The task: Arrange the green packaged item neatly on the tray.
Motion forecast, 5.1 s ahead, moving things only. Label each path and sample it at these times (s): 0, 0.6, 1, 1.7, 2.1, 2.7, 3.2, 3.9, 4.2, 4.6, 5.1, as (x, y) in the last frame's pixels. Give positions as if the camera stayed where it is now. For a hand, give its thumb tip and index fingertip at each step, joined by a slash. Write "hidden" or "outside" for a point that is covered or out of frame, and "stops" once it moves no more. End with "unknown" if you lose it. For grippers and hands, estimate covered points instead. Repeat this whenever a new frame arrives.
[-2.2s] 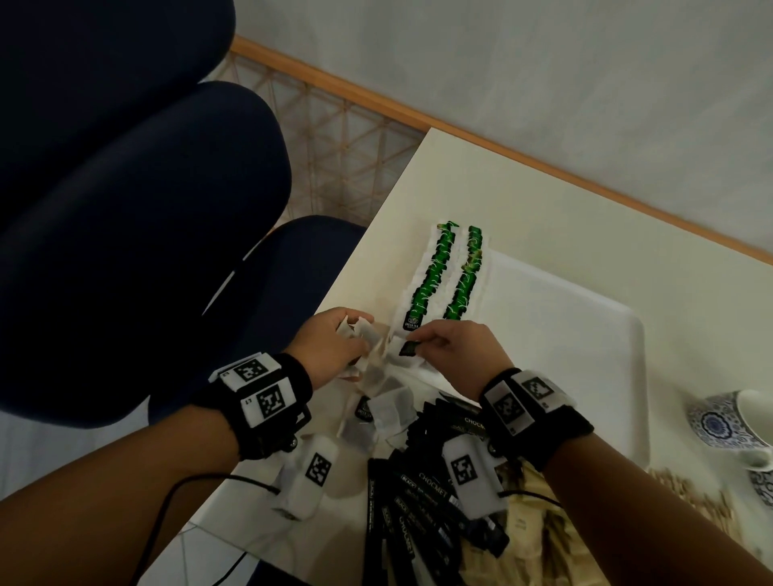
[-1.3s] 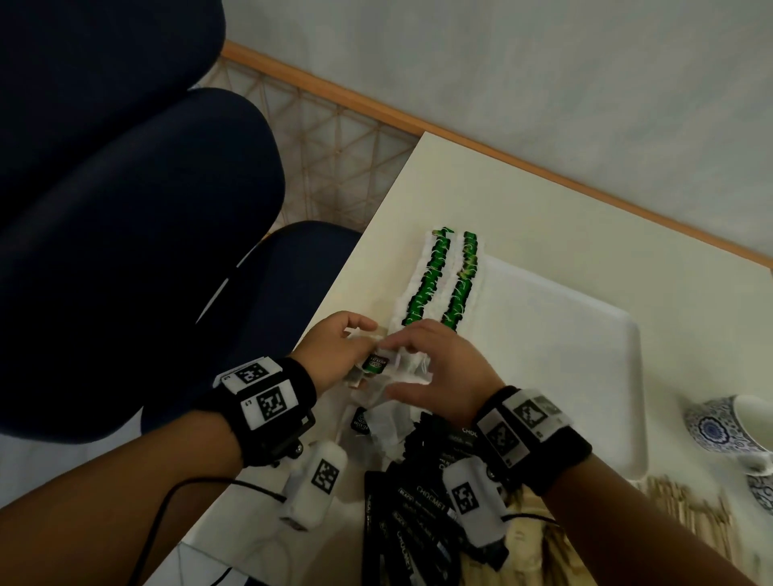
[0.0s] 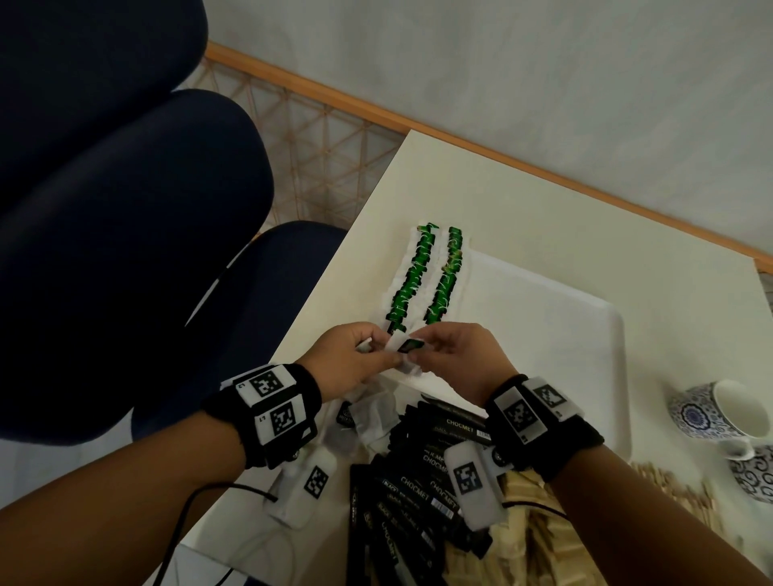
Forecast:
white tea bag with green tag: (407, 347) (417, 359) (420, 361) (421, 353) stops
white tea bag with green tag: hidden (349, 343) (351, 346) (373, 354) (398, 341) (400, 336) (406, 337) (396, 369) (386, 365) (391, 343) (394, 345)
left hand: (397, 353)/(393, 353) (348, 342)/(352, 307) (357, 351)/(361, 320) (379, 348)/(380, 328) (394, 350)/(402, 344) (394, 338)/(405, 333) (393, 331)/(394, 336) (405, 367)/(425, 355) (396, 366)/(388, 365) (382, 342)/(381, 343) (381, 360)/(360, 339)
right hand: (407, 350)/(404, 342) (412, 359)/(416, 348) (413, 358)/(414, 345) (389, 373)/(386, 339) (403, 342)/(399, 322) (393, 348)/(400, 319) (394, 358)/(404, 331) (402, 376)/(401, 372) (397, 373)/(387, 360) (393, 345)/(393, 342) (392, 345)/(400, 328)

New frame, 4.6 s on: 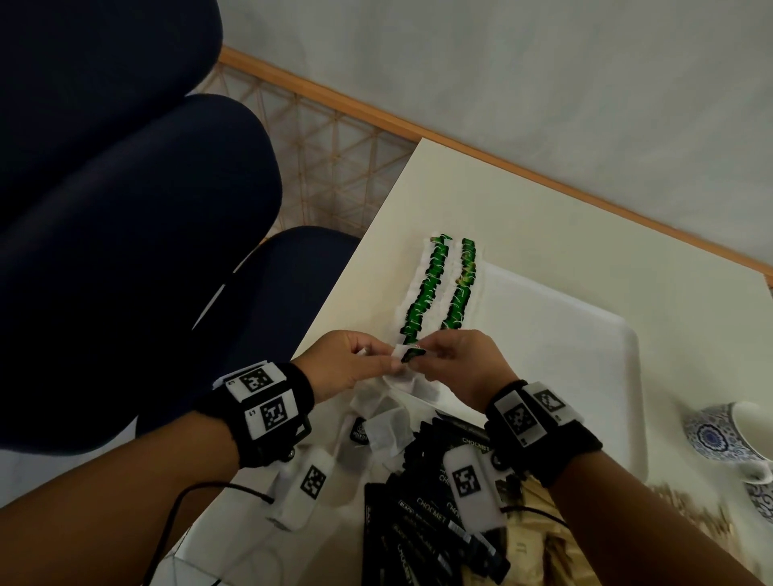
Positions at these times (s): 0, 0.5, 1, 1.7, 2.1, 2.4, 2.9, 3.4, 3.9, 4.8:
white tea bag with green tag: hidden hidden hidden hidden hidden (404, 332) (434, 354) (434, 353) (404, 361) (409, 360)
left hand: (399, 358)/(398, 359) (397, 375)/(375, 354) (414, 375)/(389, 353) (412, 370)/(400, 314) (411, 336)/(390, 299) (400, 342)/(414, 320) (428, 352)/(429, 331) (431, 349)/(428, 328) (370, 377)/(372, 354) (409, 379)/(386, 342)
right hand: (410, 361)/(411, 358) (408, 360)/(416, 343) (419, 378)/(451, 354) (425, 381)/(454, 328) (430, 371)/(467, 323) (439, 350)/(429, 318) (446, 350)/(435, 336) (437, 353)/(423, 336) (418, 358)/(400, 344) (419, 408)/(407, 399)

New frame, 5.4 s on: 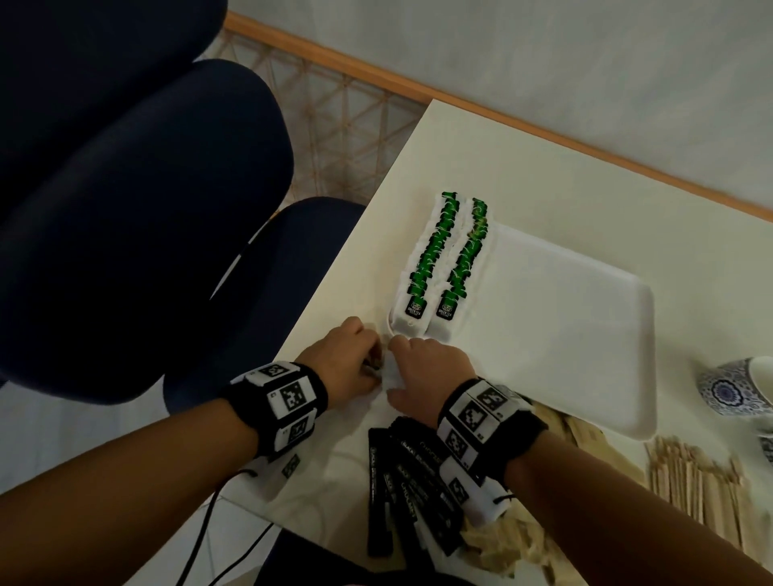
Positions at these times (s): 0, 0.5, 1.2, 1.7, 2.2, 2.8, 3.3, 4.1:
white tea bag with green tag: (391, 369) (457, 323) (451, 321) (443, 330) (442, 321) hidden hidden hidden
white tea bag with green tag: hidden (393, 373) (393, 373) (395, 368) (405, 340) (427, 327) (422, 319) (434, 333)
white tea bag with green tag: hidden hidden hidden hidden hidden hidden (381, 347) (363, 343)
white tea bag with green tag: (372, 360) (372, 338) hidden hidden hidden hidden hidden hidden
left hand: (382, 383)/(378, 354) (376, 341)/(368, 346) (387, 341)/(388, 338) (390, 377)/(392, 352) (410, 344)/(398, 342) (419, 317)/(407, 334) (403, 299)/(408, 333) (381, 320)/(392, 316)
right hand: (383, 379)/(394, 351) (448, 323)/(443, 320) (461, 316)/(449, 308) (448, 323)/(441, 316) (428, 323)/(429, 298) (441, 318)/(432, 299) (421, 319)/(410, 310) (443, 332)/(434, 327)

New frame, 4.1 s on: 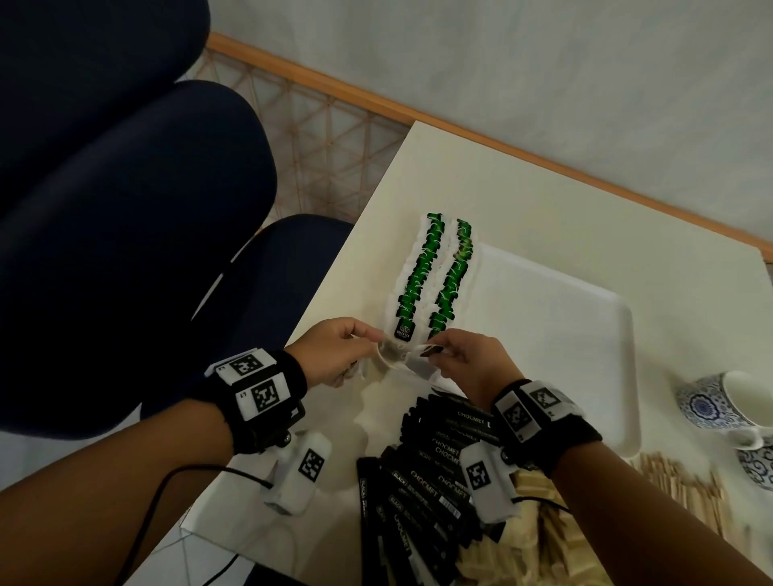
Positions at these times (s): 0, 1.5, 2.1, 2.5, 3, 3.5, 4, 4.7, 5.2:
white tea bag with green tag: (354, 370) (401, 338) (418, 333) (417, 350) (409, 331) (402, 345) (404, 338) stops
white tea bag with green tag: hidden hidden (337, 339) hidden hidden hidden hidden (411, 337) (438, 335)
left hand: (371, 345)/(382, 341) (386, 349)/(405, 333) (356, 310)/(361, 323) (424, 353)/(434, 332) (404, 331)/(402, 332) (391, 349)/(378, 338) (411, 355)/(379, 323) (407, 332)/(411, 312) (435, 354)/(430, 325)
right hand: (433, 355)/(424, 350) (413, 333)/(411, 348) (429, 330)/(428, 332) (428, 335)/(411, 341) (415, 333)/(410, 322) (403, 334)/(402, 332) (418, 321)/(417, 303) (414, 340)/(413, 318) (447, 323)/(439, 313)

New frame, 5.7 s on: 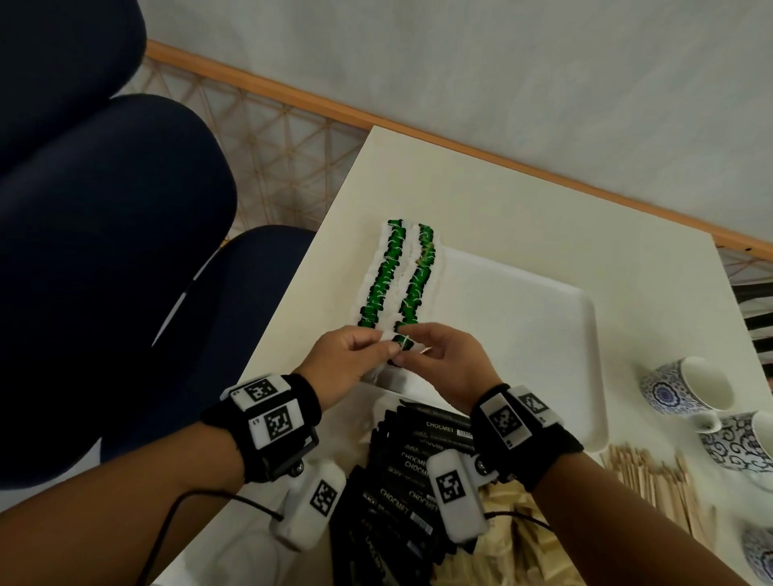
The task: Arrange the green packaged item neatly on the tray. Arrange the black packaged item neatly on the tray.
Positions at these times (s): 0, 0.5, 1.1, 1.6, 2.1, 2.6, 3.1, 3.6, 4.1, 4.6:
white tea bag with green tag: (401, 346) (403, 359) (402, 357) (395, 363) stops
left hand: (393, 344)/(394, 346) (377, 360)/(357, 317) (378, 364)/(358, 313) (364, 359)/(344, 300) (371, 358)/(352, 295) (371, 300)/(387, 280) (383, 252)/(378, 229) (387, 255)/(369, 228) (395, 471)/(420, 340) outside/(426, 465)
right hand: (392, 355)/(395, 331) (411, 358)/(417, 371) (392, 369)/(413, 374) (390, 374)/(427, 340) (378, 372)/(401, 336) (413, 309)/(414, 282) (438, 278)/(426, 260) (441, 286)/(444, 266) (453, 428)/(446, 391) (413, 576)/(433, 428)

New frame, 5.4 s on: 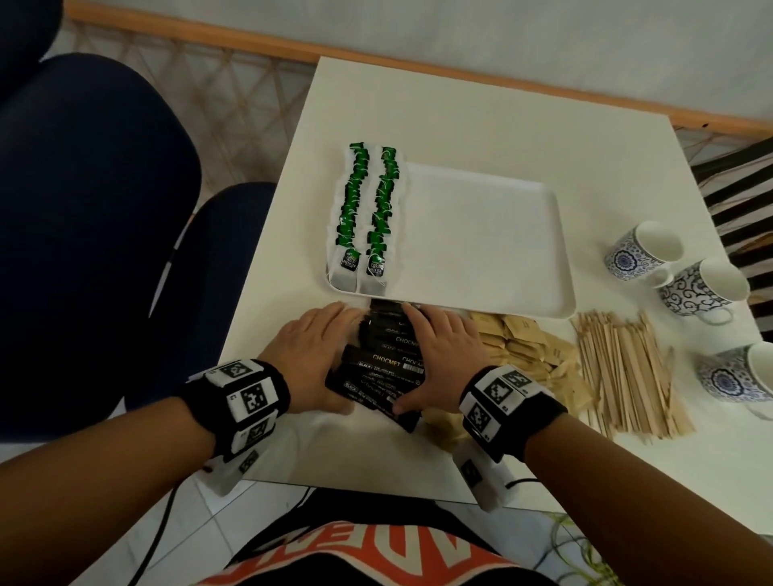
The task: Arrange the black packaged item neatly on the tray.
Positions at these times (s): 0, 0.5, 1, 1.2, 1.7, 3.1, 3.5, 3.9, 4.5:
bunch of black coffee sachets: (383, 360) (380, 344) (392, 321) (409, 287) (418, 236) (386, 237) (382, 233) (363, 214) (359, 185)
black coffee stick sachet: hidden hidden hidden hidden hidden (426, 195) (434, 195) (446, 196) (429, 175)
left hand: (356, 406)/(359, 304) (361, 377)/(354, 308) (390, 365)/(383, 309) (402, 336)/(389, 294) (456, 226)/(454, 218) (414, 197)/(419, 201) (413, 193)/(414, 196) (391, 172)/(391, 174) (381, 139)/(382, 145)
right hand: (389, 404)/(403, 302) (397, 360)/(387, 306) (409, 322)/(396, 284) (430, 296)/(417, 257) (414, 262)/(414, 251) (461, 204)/(447, 178) (457, 210)/(449, 193) (470, 199)/(458, 199) (450, 168)/(446, 170)

